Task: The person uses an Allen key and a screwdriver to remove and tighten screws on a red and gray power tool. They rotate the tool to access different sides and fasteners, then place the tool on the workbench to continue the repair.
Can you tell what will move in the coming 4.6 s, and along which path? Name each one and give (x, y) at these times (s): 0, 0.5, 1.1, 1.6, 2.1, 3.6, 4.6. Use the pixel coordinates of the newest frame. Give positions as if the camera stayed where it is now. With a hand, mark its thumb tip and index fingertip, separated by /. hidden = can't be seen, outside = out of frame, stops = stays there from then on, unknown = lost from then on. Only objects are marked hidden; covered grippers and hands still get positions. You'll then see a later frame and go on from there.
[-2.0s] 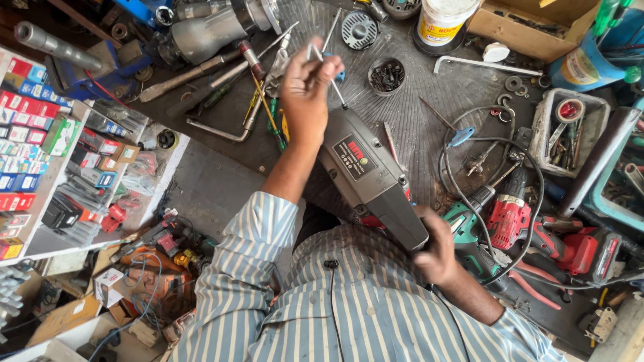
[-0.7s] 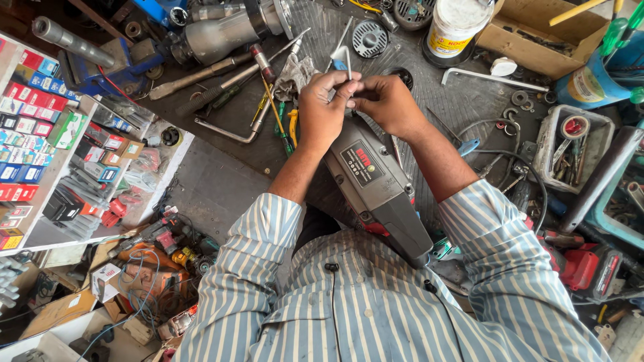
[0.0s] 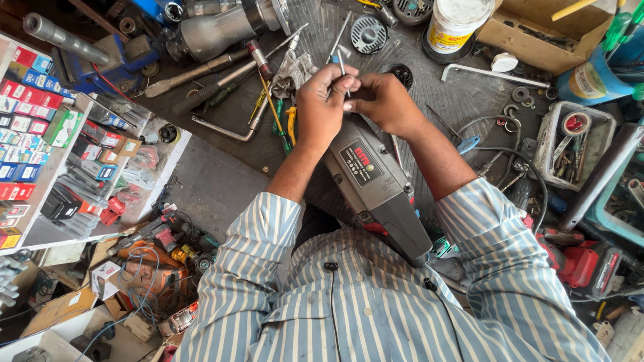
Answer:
red and gray power tool: (376, 185) (375, 186) (374, 185) (374, 185) (373, 185) (374, 184) (365, 192)
silver Allen key: (343, 70) (337, 70) (334, 67) (344, 74) (344, 79) (328, 87) (300, 114)
left hand: (350, 79)/(352, 74) (351, 77)/(346, 64) (350, 72)/(341, 65) (352, 72)/(348, 59) (346, 74)/(345, 58) (285, 52)/(313, 77) (287, 90)/(288, 101)
right hand: (346, 107)/(349, 95) (340, 111)/(350, 97) (342, 108)/(353, 94) (343, 104)/(349, 94) (347, 102)/(345, 90) (440, 193)/(447, 184) (384, 270)/(381, 244)

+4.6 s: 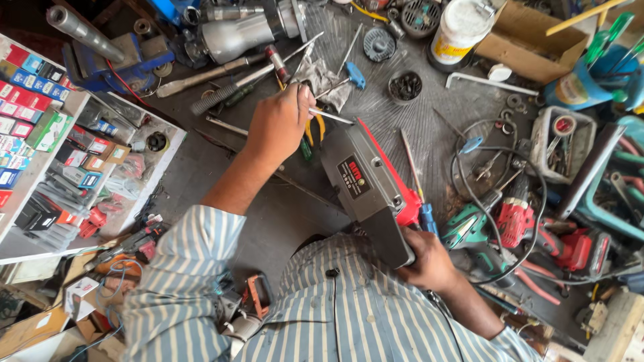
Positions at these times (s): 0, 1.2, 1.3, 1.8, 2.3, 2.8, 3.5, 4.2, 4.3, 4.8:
silver Allen key: (320, 113) (324, 133) (331, 132) (330, 124) hidden hidden (335, 136) (329, 106) (331, 101) (346, 115)
left hand: (310, 89)/(308, 101) (332, 133)/(338, 114) (336, 131)/(342, 118) (340, 123)/(337, 118) (361, 118)/(351, 115) (357, 113)/(352, 110) (313, 163)/(311, 154) (298, 79)/(314, 90) (309, 69)/(323, 85) (343, 80)/(341, 88)
right hand: (396, 265)/(393, 240) (388, 274)/(385, 242) (385, 273)/(382, 243) (383, 272)/(378, 233) (399, 260)/(394, 231) (404, 251)/(402, 223) (402, 245)/(403, 224) (404, 255)/(399, 236) (400, 262)/(393, 245) (404, 265)/(401, 248)

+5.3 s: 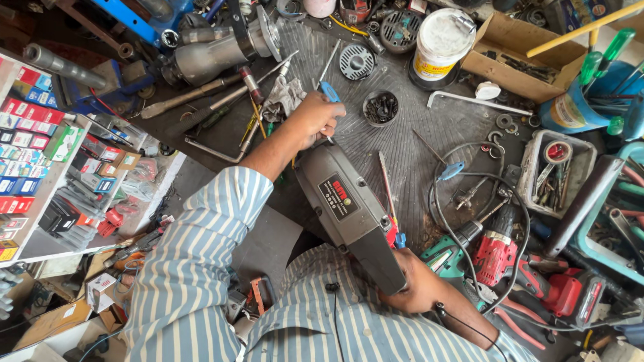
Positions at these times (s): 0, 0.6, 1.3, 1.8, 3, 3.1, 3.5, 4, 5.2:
silver Allen key: (328, 133) (353, 95) (370, 89) (379, 99) (378, 102) (372, 109) (345, 145) (359, 151) (391, 183)
left hand: (343, 111)/(328, 108) (355, 131)/(355, 110) (375, 108)/(363, 105) (370, 121)/(365, 114) (379, 108)/(384, 99) unknown
right hand: (379, 292)/(378, 278) (383, 293)/(379, 276) (373, 276)/(378, 259) (376, 283)/(376, 268) (384, 267)/(382, 251) (387, 263)/(386, 247) (384, 261)/(382, 244) (382, 261)/(380, 241) (372, 263)/(375, 245)

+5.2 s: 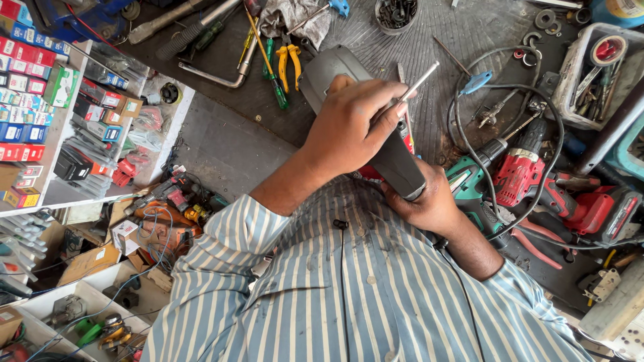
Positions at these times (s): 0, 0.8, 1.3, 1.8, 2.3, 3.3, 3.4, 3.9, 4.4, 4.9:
red and gray power tool: (370, 126) (370, 128) (362, 125) (365, 123) (349, 118) stops
silver Allen key: (408, 93) (390, 76) (258, 95) (280, 93) (279, 170) (340, 170) (340, 172) (331, 186) (321, 183) (332, 189)
left hand: (401, 106)/(402, 90) (380, 102)/(388, 93) (251, 104)/(260, 95) (284, 97)/(287, 80) (285, 174)/(284, 167) (328, 150)/(333, 155) (329, 149)/(335, 157) (334, 163)/(337, 172) stops
right hand: (385, 189)/(388, 171) (388, 191)/(390, 173) (404, 193)/(400, 176) (405, 189)/(394, 184) (360, 217)/(361, 191) (341, 198)/(346, 192) (339, 200)/(344, 194) (319, 204)/(323, 198) (306, 195)/(306, 185) (330, 204)/(332, 199)

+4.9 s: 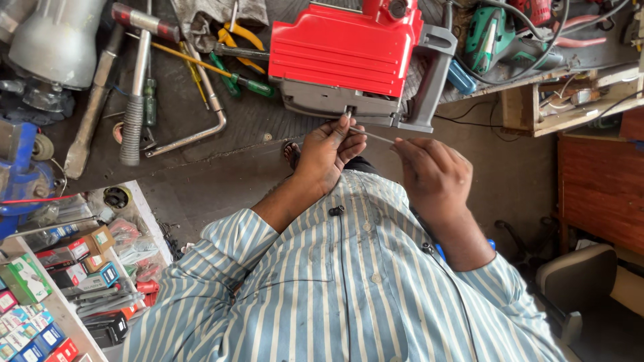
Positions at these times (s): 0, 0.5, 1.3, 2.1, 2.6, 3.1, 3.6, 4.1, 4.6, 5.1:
red and gray power tool: (352, 62) (352, 62) (356, 62) (357, 62) (357, 62) (357, 62) (357, 64) (368, 63) (378, 63) (375, 67)
silver Allen key: (376, 138) (375, 132) (360, 142) (365, 144) (353, 139) (344, 138) (343, 140) (347, 144) stops
left hand: (344, 119)/(352, 125) (346, 131)/(346, 130) (344, 151)/(367, 65) (327, 139)/(368, 66) (327, 135)/(366, 61) (327, 135)/(365, 61) (329, 138)/(370, 66) (322, 138)/(361, 65) (336, 138)/(363, 67) (334, 135)/(363, 63)
right hand: (398, 149)/(400, 143) (397, 138)/(408, 144) (365, 146)/(382, 145) (389, 147)/(391, 148) (373, 141)/(376, 143) (355, 142)/(357, 141) (346, 143)/(351, 141) (354, 144)/(366, 140) (364, 141)/(369, 132) (353, 140)/(355, 133)

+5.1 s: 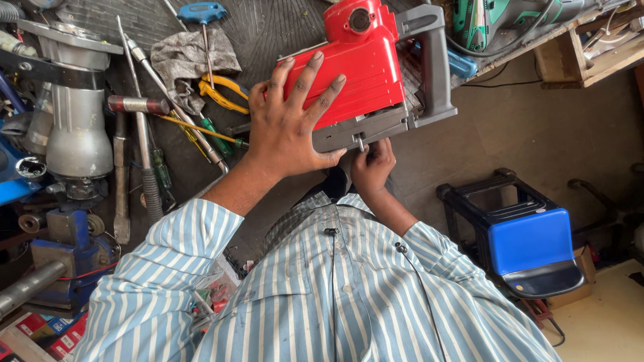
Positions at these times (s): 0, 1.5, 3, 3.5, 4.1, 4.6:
red and gray power tool: (352, 80) (336, 77) stops
silver Allen key: (363, 147) (434, 136) (361, 141) hidden hidden (372, 133)
left hand: (337, 151)/(343, 77) (387, 127)/(393, 128) (373, 116)/(388, 108) (386, 121)/(393, 117) (357, 137)/(322, 56) (347, 140)/(322, 61)
right hand: (366, 143)/(366, 136) (461, 146)/(463, 137) (375, 159)/(371, 150) (390, 173)/(386, 133) (356, 149)/(382, 152) (368, 164)/(397, 157)

